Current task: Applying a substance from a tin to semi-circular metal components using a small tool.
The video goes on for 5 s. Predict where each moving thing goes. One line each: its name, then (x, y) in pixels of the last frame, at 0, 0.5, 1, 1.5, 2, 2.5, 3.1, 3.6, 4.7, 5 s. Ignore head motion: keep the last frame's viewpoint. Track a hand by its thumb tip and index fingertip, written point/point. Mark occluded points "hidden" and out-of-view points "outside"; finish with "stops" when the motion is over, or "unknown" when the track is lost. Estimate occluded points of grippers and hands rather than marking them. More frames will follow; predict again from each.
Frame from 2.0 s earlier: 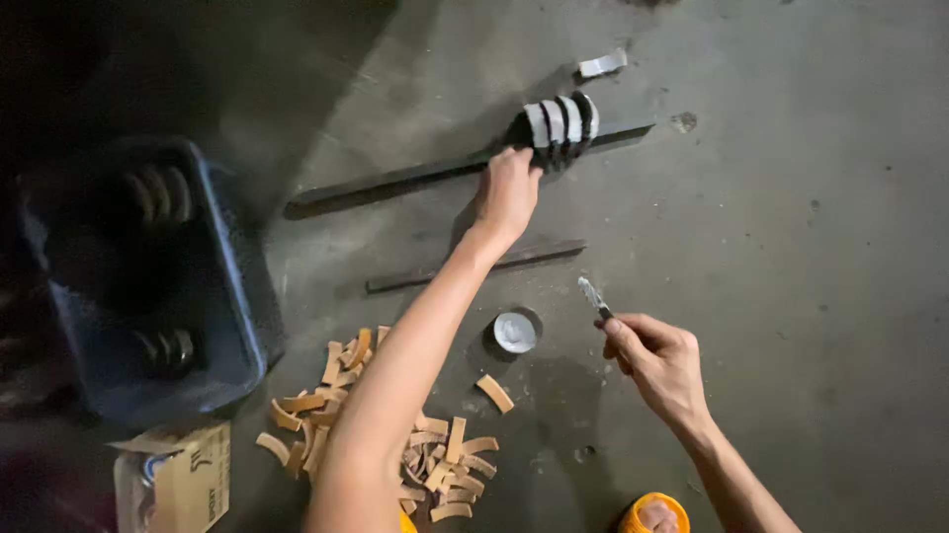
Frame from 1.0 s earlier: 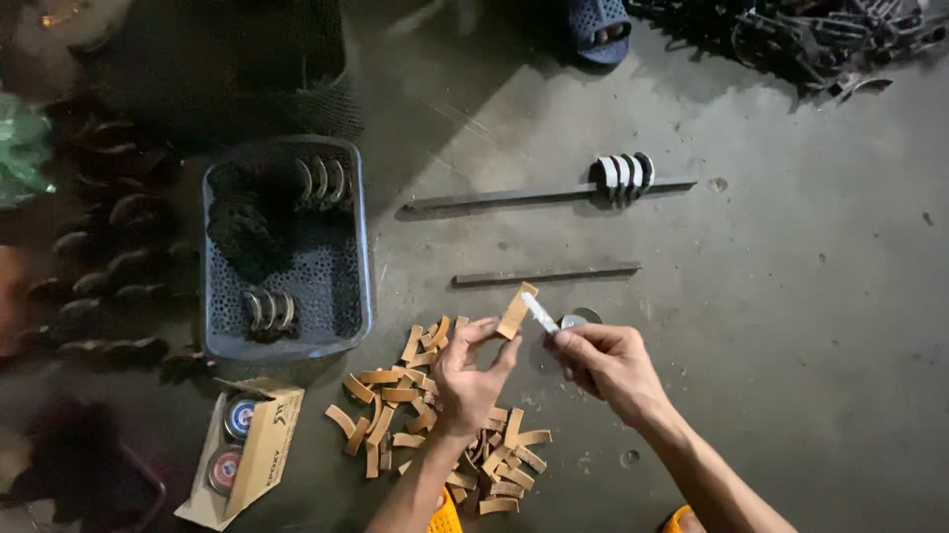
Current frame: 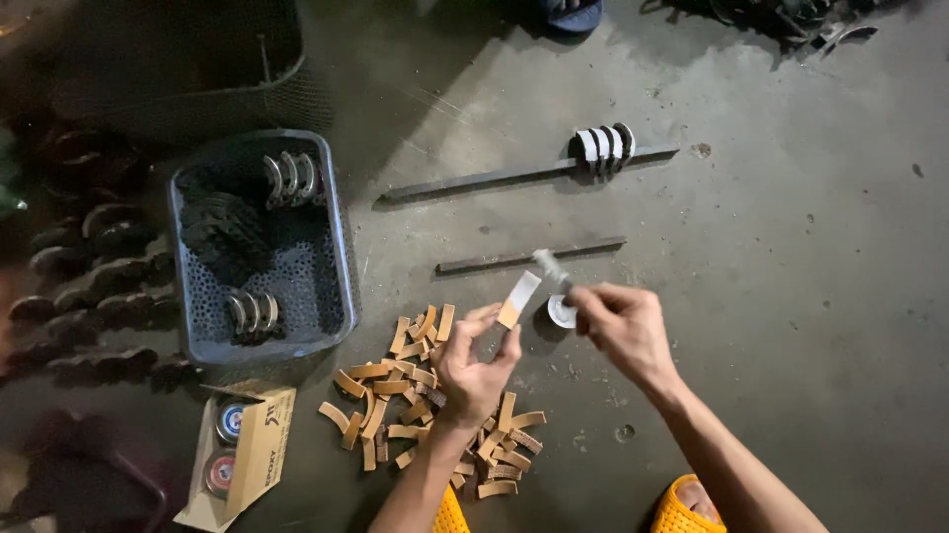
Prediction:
small metal spatula: (556, 274) (514, 271) (558, 245) (541, 292) (528, 290) (553, 283) (575, 288) (551, 283) (544, 307) (534, 310)
curved tan brake lining: (519, 299) (526, 327) (526, 282) (510, 282) (519, 285) (503, 280) (497, 272) (519, 284) (531, 283) (528, 285)
left hand: (518, 324)/(497, 318) (514, 300)/(527, 277) (517, 311)/(505, 298) (502, 306)/(488, 301) (516, 312)/(500, 299) (502, 307)/(486, 295) (500, 303)/(483, 288) (515, 311)/(497, 305) (525, 313)/(509, 309) (523, 314)/(508, 310)
right hand: (574, 294)/(569, 325) (530, 303)/(529, 289) (573, 271)/(563, 282) (566, 305)/(574, 331) (546, 304)/(543, 322) (563, 301)/(567, 294) (589, 301)/(584, 301) (573, 298)/(567, 308) (560, 319)/(563, 340) (559, 319)/(555, 331)

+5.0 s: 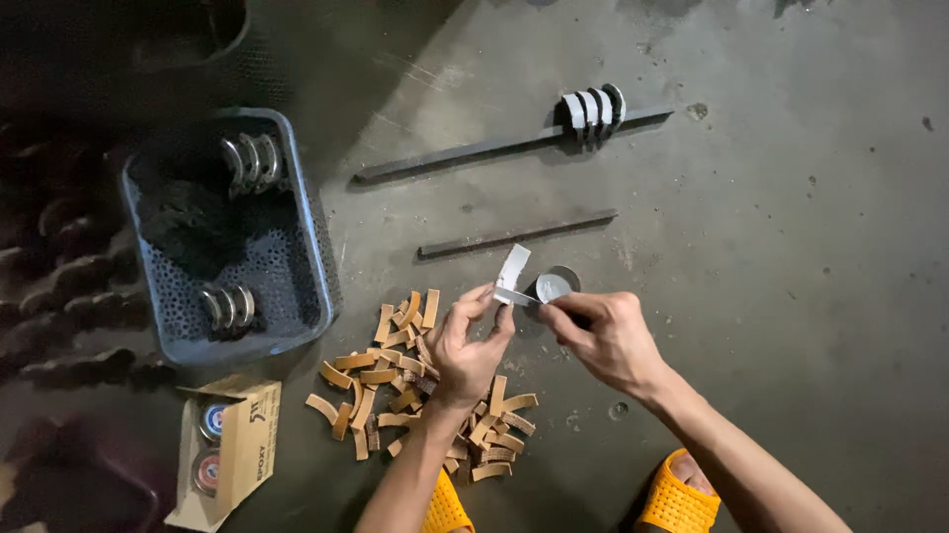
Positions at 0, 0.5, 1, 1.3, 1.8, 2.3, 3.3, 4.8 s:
small metal spatula: (519, 298) (617, 219) (645, 244) (589, 242) (373, 234) (370, 212) (368, 281) (570, 311)
curved tan brake lining: (512, 272) (496, 219) (544, 44) (552, 63) stops
cardboard epoxy box with two tins: (225, 452) (225, 452) (225, 452) (225, 452) (223, 449) outside stops
blue plastic basket: (227, 238) (227, 238) (227, 238) (227, 238) (227, 238) (227, 238) (241, 293) (237, 321)
left hand: (508, 303)/(491, 299) (490, 249)/(477, 241) (515, 67)/(503, 46) (425, 244)/(422, 225) (276, 455)/(163, 433) (241, 441)/(198, 428) (295, 411)/(280, 403) (566, 313)/(543, 256)
right hand: (545, 308)/(542, 319) (633, 242)/(622, 256) (661, 265)/(650, 267) (602, 273)/(596, 267) (376, 264)/(390, 246) (357, 242)/(369, 255) (353, 311)/(360, 324) (588, 316)/(597, 323)

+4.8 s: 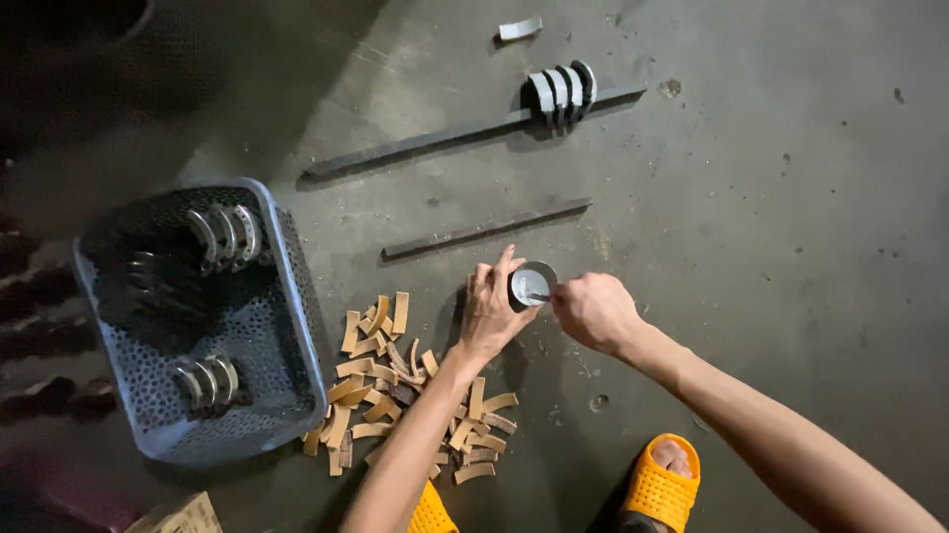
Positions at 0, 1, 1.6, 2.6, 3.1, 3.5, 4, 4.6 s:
small metal spatula: (541, 298) (546, 290) (547, 301) (534, 311) (528, 343) (537, 325) (582, 267) (581, 254)
semi-circular metal brake shoe: hidden (38, 243) (107, 259) (448, 406) (456, 418) (491, 416) (525, 355) (515, 88)
left hand: (538, 300)/(512, 244) (145, 217)/(136, 239) (173, 290)/(172, 284) (510, 361)/(503, 343) (517, 369)/(508, 347) (517, 376)/(516, 354) (522, 372)/(528, 349) (524, 138)/(516, 126)
right hand: (559, 302)/(568, 309) (574, 306)/(576, 282) (568, 309)/(568, 293) (571, 323)/(568, 337) (565, 350)/(562, 352) (574, 333)/(570, 337) (611, 287)/(601, 300) (596, 274)/(584, 279)

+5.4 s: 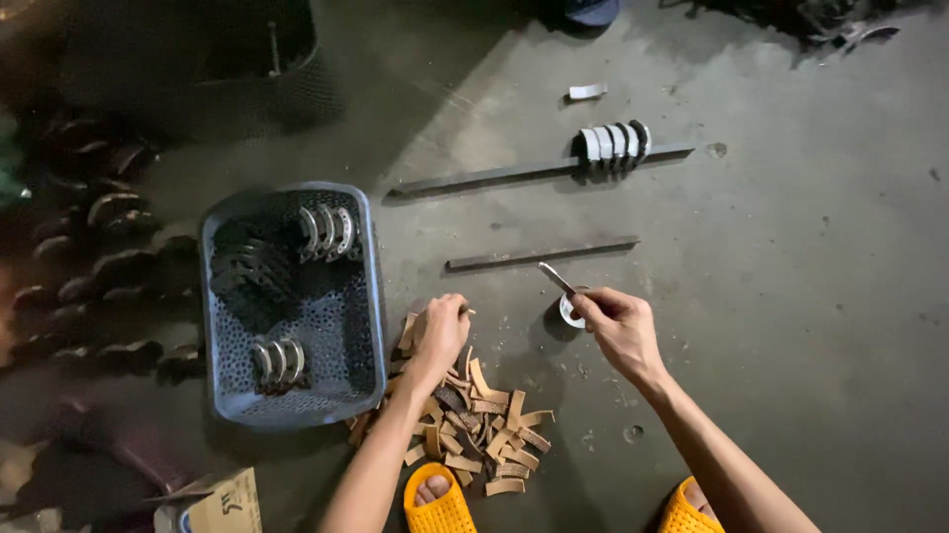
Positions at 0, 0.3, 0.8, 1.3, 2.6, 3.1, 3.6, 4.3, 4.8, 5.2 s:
small metal spatula: (558, 278) (563, 282) (566, 286) (563, 290) (563, 295) (567, 294) (551, 303) (555, 301) (596, 273) (606, 267)
curved tan brake lining: (464, 309) (531, 275) stops
curved tan brake lining: hidden hidden hidden hidden (453, 342) (524, 313) (529, 297) (537, 301) (536, 301) (545, 316)
pile of tan brake linings: (463, 415) (463, 415) (459, 398) (471, 392) (512, 373) stops
left hand: (465, 319)/(466, 317) (481, 324)/(479, 311) (537, 392)/(512, 342) (451, 401)/(429, 374) (449, 336)/(454, 315) (509, 314)/(504, 288) (539, 327)/(518, 316) (544, 332)/(523, 334) (532, 323)/(520, 310) (539, 326)/(530, 306)
right hand: (575, 300)/(570, 299) (579, 304)/(574, 302) (586, 309)/(577, 310) (582, 313)/(574, 312) (578, 317)/(576, 310) (590, 319)/(578, 328) (573, 327)/(564, 337) (584, 312)/(575, 321) (614, 298)/(611, 290) (624, 292)/(618, 287)

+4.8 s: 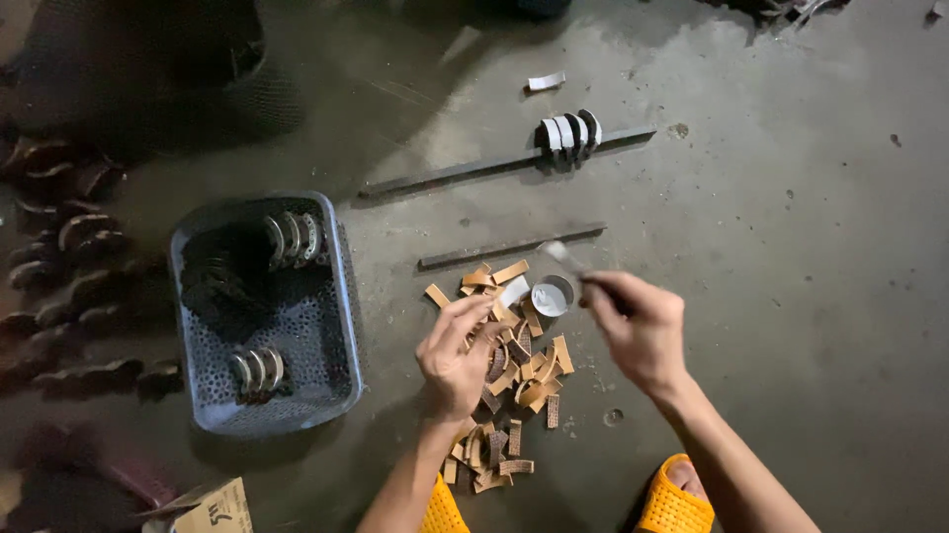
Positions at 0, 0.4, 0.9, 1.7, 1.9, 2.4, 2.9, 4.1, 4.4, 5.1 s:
small metal spatula: (566, 262) (577, 256) (550, 248) (557, 290) (532, 295) (599, 263) (602, 256) (516, 303) (522, 304) (524, 276)
curved tan brake lining: (512, 295) (521, 310) (540, 304) (507, 286) (512, 295) (480, 154) (503, 83) stops
curved tan brake lining: hidden hidden hidden hidden hidden hidden hidden (502, 293) (509, 290) (521, 333)
left hand: (507, 316)/(493, 304) (514, 319)/(503, 299) (547, 332)/(514, 289) (505, 313)/(489, 308) (516, 317)/(498, 317) (477, 169)/(465, 166) (473, 114)/(466, 98) (504, 322)/(485, 315) (511, 316)/(494, 311) (511, 310)/(515, 277)
right hand: (586, 286)/(582, 278) (596, 280)/(590, 275) (558, 282)/(560, 272) (570, 300)/(564, 310) (560, 305)/(553, 313) (617, 284)/(610, 294) (619, 276)/(612, 283) (539, 320)/(535, 333) (549, 320)/(544, 324) (542, 301)/(539, 288)

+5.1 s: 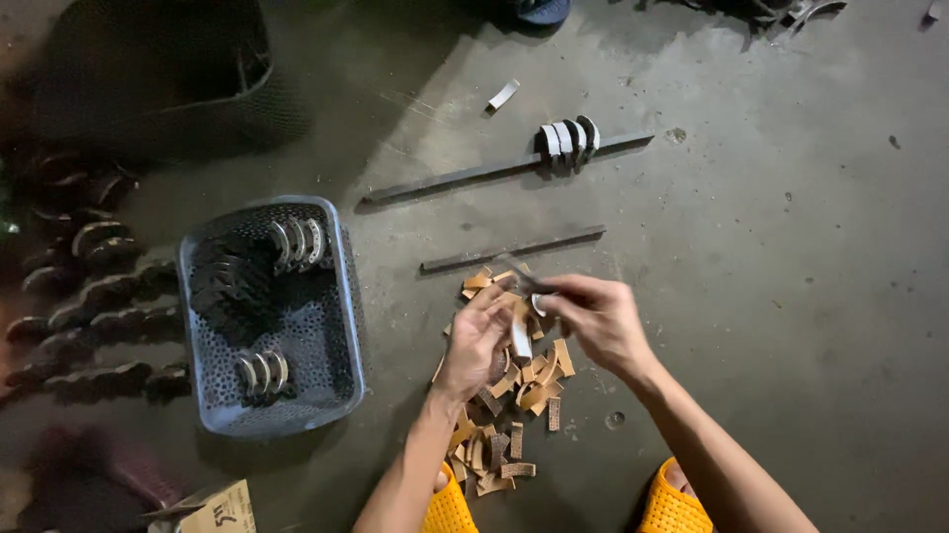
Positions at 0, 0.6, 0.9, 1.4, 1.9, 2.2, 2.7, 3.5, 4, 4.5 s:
small metal spatula: (522, 275) (539, 266) (533, 276) (548, 262) (614, 250) (602, 252) (569, 306) stops
curved tan brake lining: (520, 332) (514, 280) (504, 273) (521, 272) (530, 75) (537, 85) stops
left hand: (510, 309)/(515, 278) (514, 305)/(500, 293) (503, 299)/(490, 291) (520, 295)/(505, 290) (524, 86)/(517, 77) (506, 106)/(501, 95) (557, 326)/(545, 264) (490, 290)/(488, 280) (495, 296)/(496, 292) (476, 291)/(480, 283)
right hand: (540, 300)/(537, 287) (559, 284)/(552, 296) (552, 286)/(565, 315) (569, 278)/(565, 292) (625, 276)/(618, 277) (613, 284)/(620, 268) (594, 307)/(599, 315) (588, 328)/(587, 318) (588, 327)/(595, 311) (587, 326)/(590, 310)

